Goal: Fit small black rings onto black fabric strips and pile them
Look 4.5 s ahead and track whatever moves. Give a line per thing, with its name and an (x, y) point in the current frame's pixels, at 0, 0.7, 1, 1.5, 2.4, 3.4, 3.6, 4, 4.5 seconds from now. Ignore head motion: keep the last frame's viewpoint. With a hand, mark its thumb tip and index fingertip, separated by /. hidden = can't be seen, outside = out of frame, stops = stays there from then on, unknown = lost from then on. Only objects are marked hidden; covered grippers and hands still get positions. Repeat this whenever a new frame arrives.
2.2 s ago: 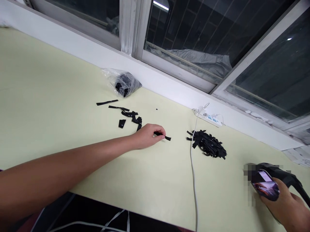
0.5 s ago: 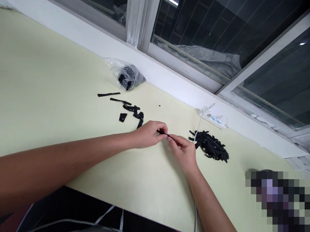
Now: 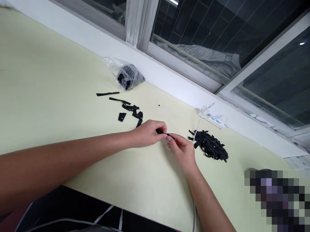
black fabric strip: (165, 133) (166, 132) (165, 132) (165, 131) (165, 131) (164, 125) (161, 118) (160, 117) (162, 122)
small black ring: hidden hidden hidden hidden hidden (160, 135) (161, 135) (164, 137) (167, 138)
left hand: (166, 136)/(165, 137) (166, 135)/(166, 136) (166, 135)/(165, 136) (166, 134)/(166, 135) (167, 135)/(168, 133) (165, 126)/(166, 127) (162, 119)/(163, 118) (161, 119)/(161, 119) (163, 123)/(164, 123)
right hand: (169, 139)/(166, 135) (169, 138)/(167, 135) (169, 138)/(166, 135) (169, 138)/(167, 135) (170, 137)/(167, 135) (166, 138)/(164, 131) (156, 145)/(153, 132) (169, 144)/(160, 142) (170, 142)/(167, 143)

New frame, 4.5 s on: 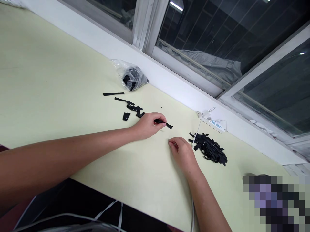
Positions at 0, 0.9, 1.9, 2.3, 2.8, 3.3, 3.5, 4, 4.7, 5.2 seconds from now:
black fabric strip: (164, 123) (165, 126) (167, 131) (168, 140) (167, 135) (166, 134) (166, 133) (191, 133) (204, 138) hidden
black fabric strip: (143, 121) (143, 121) (143, 121) (143, 121) (143, 121) (143, 121) (143, 121) (143, 121) (143, 121) (150, 115)
left hand: (166, 124)/(166, 124) (166, 127)/(167, 128) (167, 133)/(168, 133) (169, 142)/(172, 144) (168, 136)/(168, 136) (165, 136)/(165, 137) (166, 135)/(166, 136) (168, 131)/(168, 129) (167, 132)/(168, 131) (145, 116)/(143, 117)
right hand: (172, 143)/(169, 143) (236, 176)/(240, 165) (228, 179)/(228, 177) (172, 130)/(174, 128) (169, 135)/(170, 133) (166, 137)/(168, 133) (167, 136)/(168, 133) (193, 134)/(194, 134) (207, 140)/(208, 137) (197, 135)/(196, 132)

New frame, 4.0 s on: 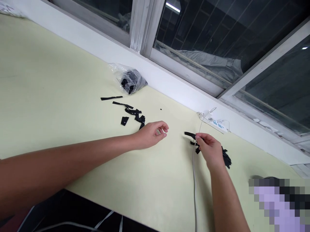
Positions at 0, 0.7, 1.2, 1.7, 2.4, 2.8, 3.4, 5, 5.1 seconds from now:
black fabric strip: (192, 135) (206, 140) hidden hidden hidden hidden hidden hidden hidden
black fabric strip: (142, 124) (142, 124) (148, 118) (155, 112) (164, 157) (171, 143) (167, 142) hidden hidden
left hand: (167, 135)/(168, 133) (166, 136)/(167, 135) (144, 119)/(142, 121) (152, 113)/(152, 114) (170, 149)/(175, 143) (169, 142)/(170, 140) (168, 142)/(170, 141) (162, 142)/(164, 150) (162, 141)/(163, 150)
right hand: (195, 137)/(195, 136) (209, 142)/(210, 139) (198, 137)/(197, 134) (196, 137)/(195, 132) (168, 146)/(164, 145) (172, 141)/(171, 142) (171, 142)/(170, 145) (167, 144)/(163, 146) (167, 144)/(163, 146)

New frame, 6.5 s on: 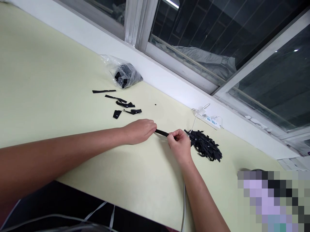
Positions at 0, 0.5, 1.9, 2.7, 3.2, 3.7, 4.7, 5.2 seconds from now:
left hand: (157, 129)/(153, 134) (155, 133)/(150, 136) (162, 135)/(162, 136) (161, 135)/(158, 133) (163, 136)/(159, 132) (161, 134)/(160, 134) stops

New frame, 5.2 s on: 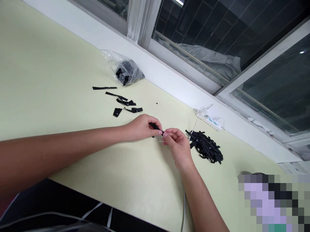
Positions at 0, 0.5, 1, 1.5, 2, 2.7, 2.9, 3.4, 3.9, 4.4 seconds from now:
black fabric strip: (159, 130) (160, 131) (160, 130) (160, 130) (160, 130) (161, 130) (160, 130) (160, 130) (162, 132) (166, 132)

